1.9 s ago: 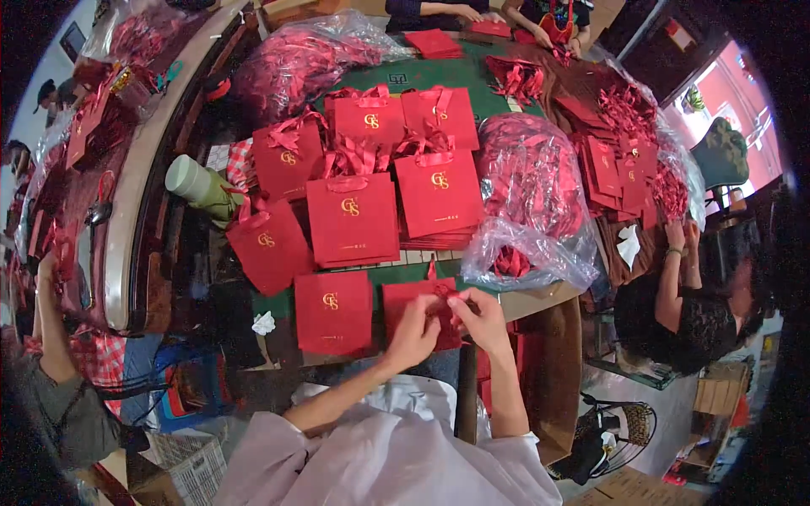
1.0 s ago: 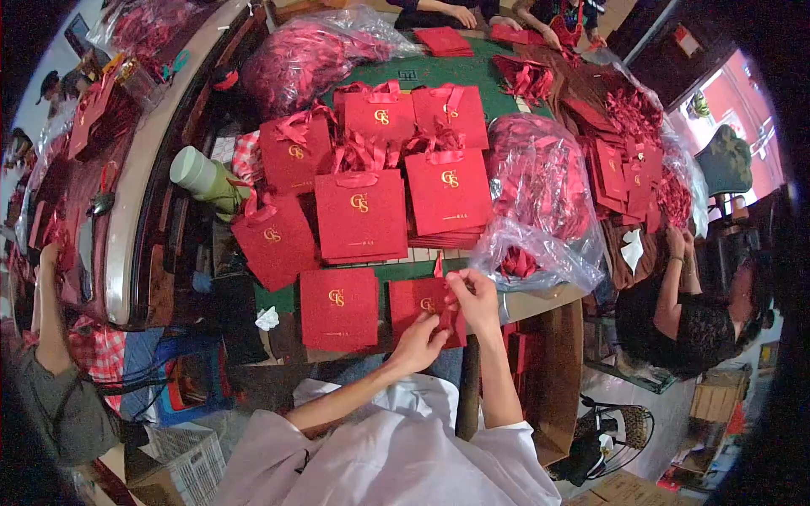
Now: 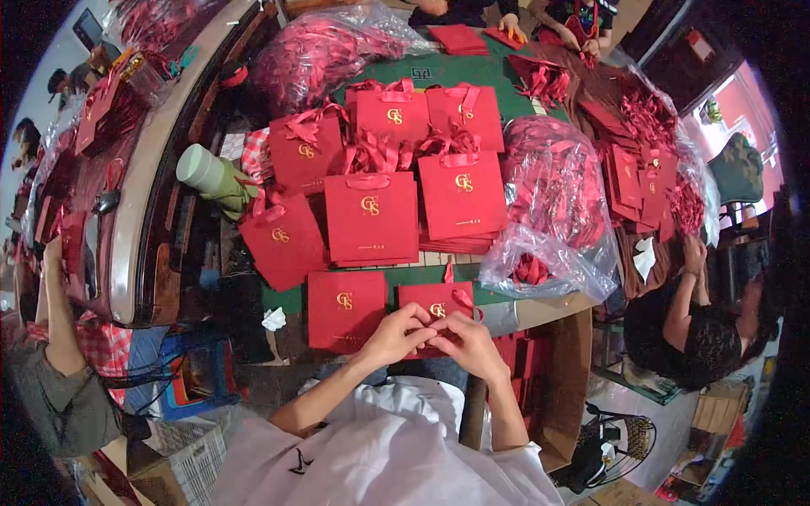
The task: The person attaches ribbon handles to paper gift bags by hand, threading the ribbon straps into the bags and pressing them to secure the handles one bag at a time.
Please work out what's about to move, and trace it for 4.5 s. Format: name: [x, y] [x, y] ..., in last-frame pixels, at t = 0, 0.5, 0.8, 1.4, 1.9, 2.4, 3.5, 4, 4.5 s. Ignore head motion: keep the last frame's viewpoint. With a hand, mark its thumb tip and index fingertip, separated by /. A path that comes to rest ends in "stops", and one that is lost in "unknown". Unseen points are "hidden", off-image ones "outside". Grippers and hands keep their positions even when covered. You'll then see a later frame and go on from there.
red paper gift bag: [435, 316] [432, 322] [434, 326] [451, 333] [453, 334] [449, 332] [441, 338] stops
red satin ribbon: [461, 304] [463, 299] [467, 304] [470, 308] [478, 313] [466, 295] [441, 330] [448, 328] [450, 330]
left hand: [432, 332]/[426, 325] [414, 308]/[414, 290] [419, 314]/[419, 296] [421, 311]/[425, 305] [427, 315]/[431, 309] [432, 319]/[431, 310] [423, 312]/[422, 305] [431, 288]/[422, 282] [439, 292]/[434, 289]
right hand: [435, 339]/[437, 328] [450, 317]/[453, 309] [450, 321]/[451, 312] [441, 323]/[446, 316] [441, 324]/[445, 317] [445, 321]/[448, 310] [462, 272]/[461, 272] [453, 281]/[458, 278] [448, 285]/[450, 284]

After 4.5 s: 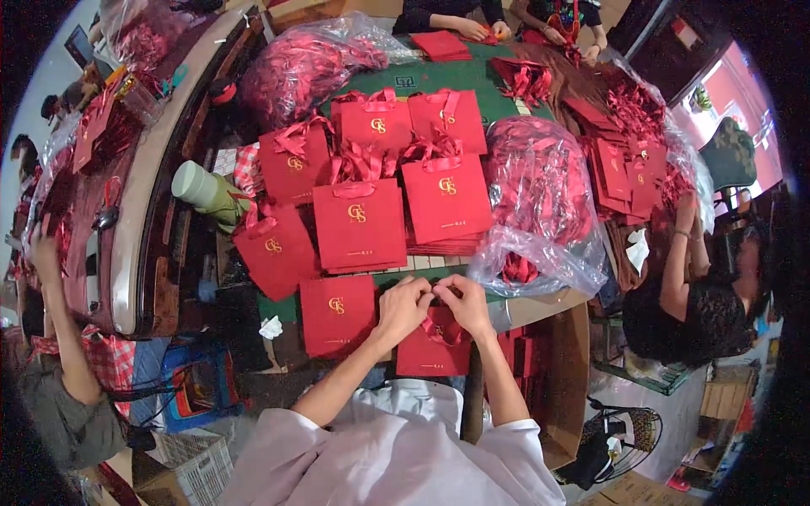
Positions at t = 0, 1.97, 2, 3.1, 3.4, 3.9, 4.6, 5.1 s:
red paper gift bag: [433, 342] [423, 318] [423, 317] [422, 319] [425, 320] [424, 324] stops
red satin ribbon: [443, 331] [421, 272] [421, 272] [421, 272] [421, 272] [415, 274] [415, 279] [416, 282]
red satin ribbon: hidden [515, 273] [515, 272] [478, 336] [459, 374] [451, 357] [454, 361] [447, 310]
left hand: [430, 295]/[426, 292] [444, 331]/[440, 322] [443, 330]/[441, 320] [467, 340]/[469, 348] [431, 309]/[432, 293] [423, 305]/[426, 290] [425, 307]/[433, 299] [431, 312]/[436, 302]
right hand: [439, 287]/[441, 286] [511, 286]/[514, 284] [511, 286]/[514, 285] [496, 338]/[505, 336] [469, 322]/[475, 318] [448, 305]/[451, 300] [447, 317]/[450, 311] [449, 315]/[454, 311]

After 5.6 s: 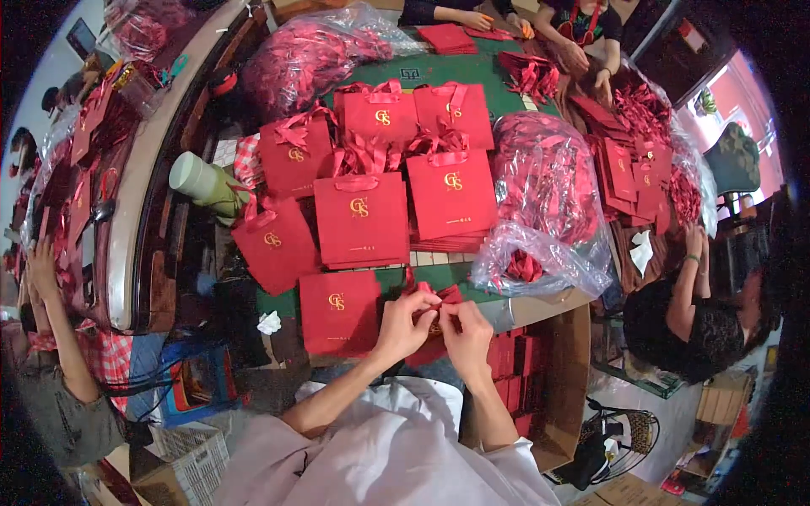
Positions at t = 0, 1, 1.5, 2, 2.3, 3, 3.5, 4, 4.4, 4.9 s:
red satin ribbon: [443, 304] [451, 316] [451, 318] [465, 333] [450, 325] [448, 337] [455, 316] [454, 309] [461, 312] [465, 315]
left hand: [431, 311]/[434, 301] [448, 329]/[452, 322] [438, 315]/[434, 309] [435, 300]/[430, 292] [429, 317]/[435, 303] [420, 361]/[418, 359] [413, 344]/[408, 345] [401, 310]/[400, 295] [397, 309]/[398, 300] [406, 311]/[408, 302]
right hand: [445, 313]/[450, 310] [458, 315]/[458, 311] [462, 297]/[463, 289] [474, 354]/[481, 355] [453, 337]/[457, 337] [464, 324]/[480, 318] [413, 354]/[415, 338] [421, 321]/[425, 316] stops

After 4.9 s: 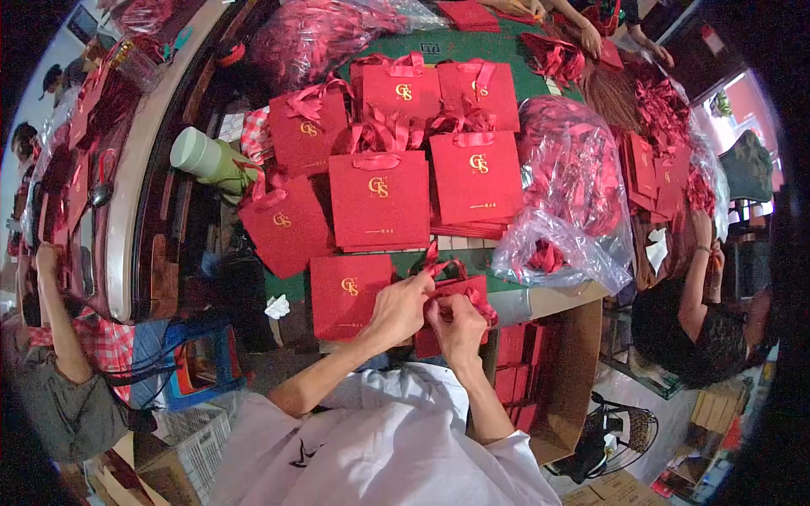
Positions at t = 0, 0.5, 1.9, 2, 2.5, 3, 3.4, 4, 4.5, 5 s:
red paper gift bag: [447, 318] [451, 316] [445, 327] [445, 327] [442, 332] [440, 332] [444, 328] [439, 351] [334, 260] [391, 218]
red satin ribbon: [440, 263] [441, 268] [439, 263] [440, 262] [440, 258] [444, 257] [452, 259] [471, 291] hidden hidden
red satin ribbon: [482, 304] [465, 284] [446, 323] [447, 324] [450, 333] [450, 331] [456, 322] [484, 292] [332, 220] [410, 180]
left hand: [422, 297]/[425, 288] [432, 302]/[430, 292] [435, 297]/[433, 290] [436, 296]/[435, 288] [445, 286]/[436, 276] [449, 283]/[444, 279] [451, 291]/[453, 283] [423, 350]/[408, 308] [298, 264]/[276, 232] [268, 229]/[248, 211]
right hand: [435, 305]/[443, 305] [445, 304]/[449, 298] [478, 276]/[483, 275] [472, 278]/[479, 278] [469, 281]/[473, 275] [460, 281]/[462, 276] [469, 285]/[468, 285] [491, 260]/[490, 261] [440, 269]/[441, 251] [375, 311]/[375, 301]

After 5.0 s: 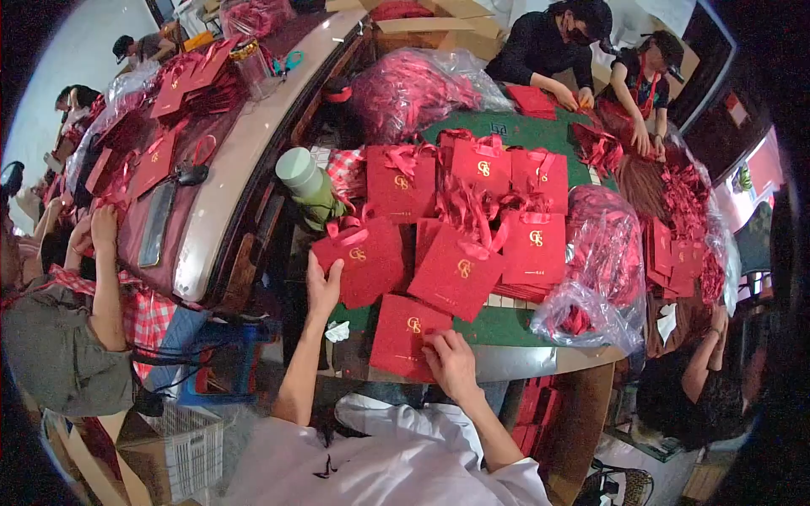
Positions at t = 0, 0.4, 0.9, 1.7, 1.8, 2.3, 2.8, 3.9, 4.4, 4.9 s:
red paper gift bag: [457, 272] [448, 300] [450, 301] [457, 260] stops
red paper gift bag: [410, 336] [413, 341] [413, 341] [413, 341] [413, 341] [413, 341] [420, 343] [489, 348] stops
red satin ribbon: [478, 243] [473, 262] [466, 261] [464, 218] stops
red satin ribbon: hidden hidden hidden hidden hidden hidden hidden hidden [538, 341] [541, 380]
left hand: [341, 260]/[324, 239] [352, 266]/[328, 246] [349, 272]/[323, 250] [375, 288]/[364, 263] [401, 289]/[401, 263] [431, 288]/[433, 255] [417, 321]/[420, 297] [431, 347]/[435, 329] [521, 364]/[535, 351] [520, 391]/[517, 392]
right hand: [427, 350]/[431, 341] [448, 321]/[472, 292] [471, 315]/[493, 296] [468, 263]/[487, 245] [466, 263]/[483, 244] [476, 297]/[487, 290] [444, 352]/[455, 356] [546, 341]/[551, 342] [533, 368]/[539, 365] [566, 376]/[564, 380]

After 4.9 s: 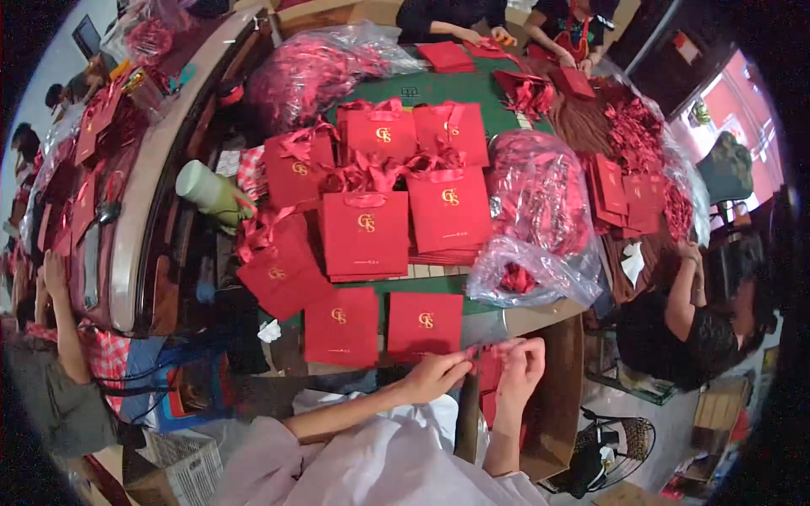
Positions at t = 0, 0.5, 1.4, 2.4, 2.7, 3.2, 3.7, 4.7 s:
red paper gift bag: [424, 326] [427, 329] [425, 342] [425, 343] [427, 345] [429, 348] [423, 347] [425, 334]
red satin ribbon: [489, 350] [460, 331] [450, 318] [444, 319] [450, 323] [458, 324] [447, 334] [446, 323]
left hand: [469, 365]/[467, 366] [431, 315]/[434, 292] [434, 320]/[441, 313] [433, 325]/[438, 316] [443, 331]/[441, 322] [452, 341]/[448, 335] [437, 325]/[433, 317] [441, 375]/[440, 370]
right hand: [514, 344]/[514, 349] [460, 333]/[461, 327] [452, 328]/[456, 326] [446, 324]/[454, 322] [458, 319]/[460, 317] [455, 312]/[459, 315] [457, 352]/[462, 344] [453, 308]/[455, 312]

